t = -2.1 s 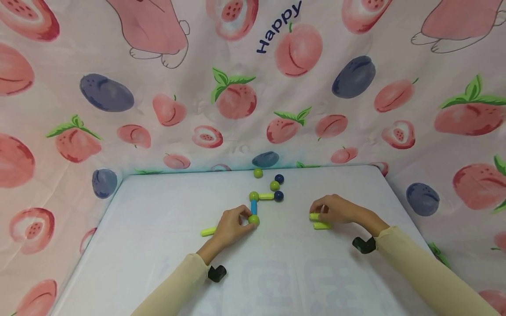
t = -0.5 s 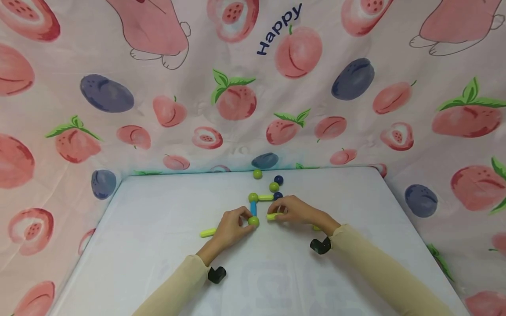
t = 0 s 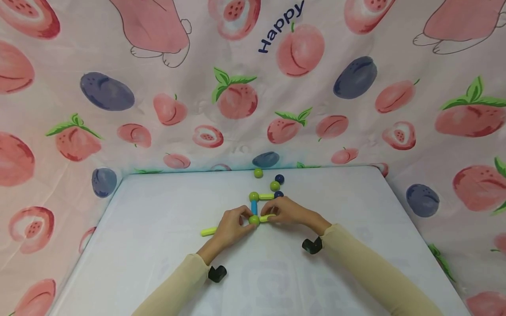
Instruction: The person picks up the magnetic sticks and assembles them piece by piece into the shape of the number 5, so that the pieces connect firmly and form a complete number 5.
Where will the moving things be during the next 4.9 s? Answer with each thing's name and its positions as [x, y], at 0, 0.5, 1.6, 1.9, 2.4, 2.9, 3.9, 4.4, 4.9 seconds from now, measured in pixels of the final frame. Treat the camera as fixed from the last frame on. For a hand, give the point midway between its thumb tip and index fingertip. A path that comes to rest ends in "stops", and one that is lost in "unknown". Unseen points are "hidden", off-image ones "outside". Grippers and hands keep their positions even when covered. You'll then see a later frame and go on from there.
dark blue magnetic ball: [280, 179] [280, 179] [280, 179] [280, 179] [280, 180] [279, 179] [288, 180] [297, 188] [297, 200]
right hand: [266, 218] [266, 219] [283, 199] [284, 189] [282, 180] [281, 179] [287, 180] [298, 189] [298, 202]

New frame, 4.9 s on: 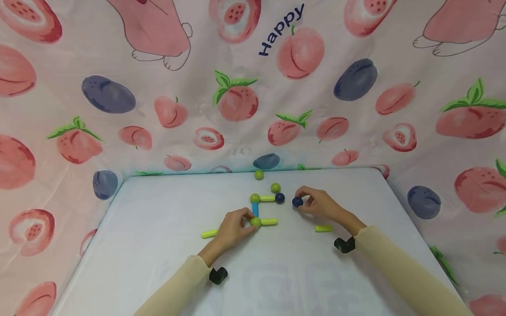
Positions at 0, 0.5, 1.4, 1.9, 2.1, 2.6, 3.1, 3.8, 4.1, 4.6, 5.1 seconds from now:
dark blue magnetic ball: [297, 202] [289, 213] [284, 219] stops
right hand: [298, 203] [291, 214] [285, 220] [285, 219] [285, 218] [286, 218] [297, 216] [315, 227] stops

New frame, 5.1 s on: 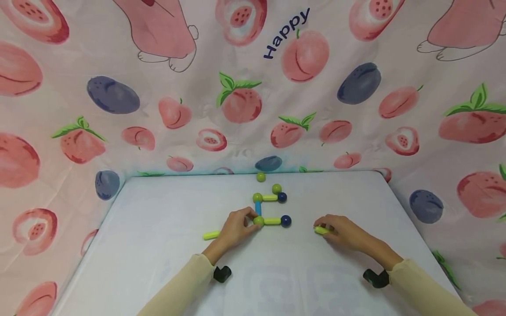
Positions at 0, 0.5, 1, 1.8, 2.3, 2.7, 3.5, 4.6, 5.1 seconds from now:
yellow-green magnetic stick: [322, 231] [319, 231] [311, 232] [292, 234] [290, 230] [289, 231] stops
right hand: [319, 231] [317, 231] [309, 232] [292, 235] [291, 231] [288, 232] [288, 234] [293, 232] [293, 223]

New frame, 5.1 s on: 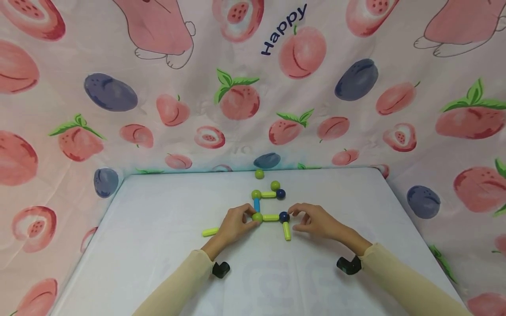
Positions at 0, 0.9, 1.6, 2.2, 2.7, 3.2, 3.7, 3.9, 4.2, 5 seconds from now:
yellow-green magnetic stick: [271, 218] [271, 218] [271, 218] [271, 218] [271, 217] [270, 211] [270, 206] stops
dark blue magnetic ball: [284, 217] [284, 217] [284, 217] [284, 217] [284, 216] [283, 210] [283, 206] stops
yellow-green magnetic stick: [287, 231] [287, 231] [287, 231] [287, 231] [287, 230] [286, 223] [285, 219] stops
green magnetic ball: [275, 186] [275, 186] [275, 185] [275, 184] [278, 182] [283, 188] [289, 199] [290, 205] [290, 215] [291, 230]
magnetic stick and ball assembly with blue stick: [257, 205] [256, 205] [256, 205] [256, 205] [256, 204] [256, 200] [256, 196] stops
left hand: [259, 217] [260, 218] [260, 218] [260, 218] [259, 216] [259, 211] [259, 206] stops
right hand: [292, 220] [278, 185] [274, 184] [274, 184] [277, 182] [283, 188] [290, 199] [291, 205] [292, 214] [292, 229]

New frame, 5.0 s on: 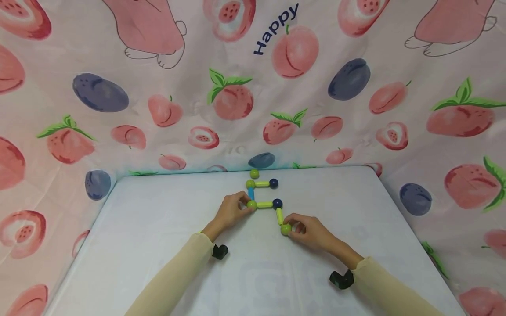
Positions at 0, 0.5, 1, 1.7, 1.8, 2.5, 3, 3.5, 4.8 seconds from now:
left hand: [254, 205] [255, 203] [268, 203] [280, 214] [281, 216] [284, 220] [284, 218] [283, 217] [256, 209]

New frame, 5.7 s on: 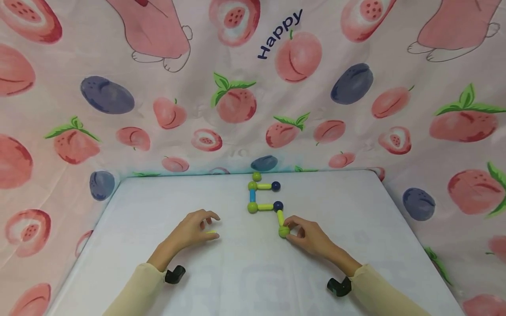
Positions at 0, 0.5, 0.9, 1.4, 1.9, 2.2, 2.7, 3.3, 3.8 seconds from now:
yellow-green magnetic stick: hidden [208, 234] [209, 234] [210, 234] [216, 232] [226, 230] [250, 227] [268, 229] [272, 230]
left hand: [221, 228] [213, 234] [213, 234] [214, 234] [221, 232] [230, 230] [255, 227] [273, 228] [276, 229]

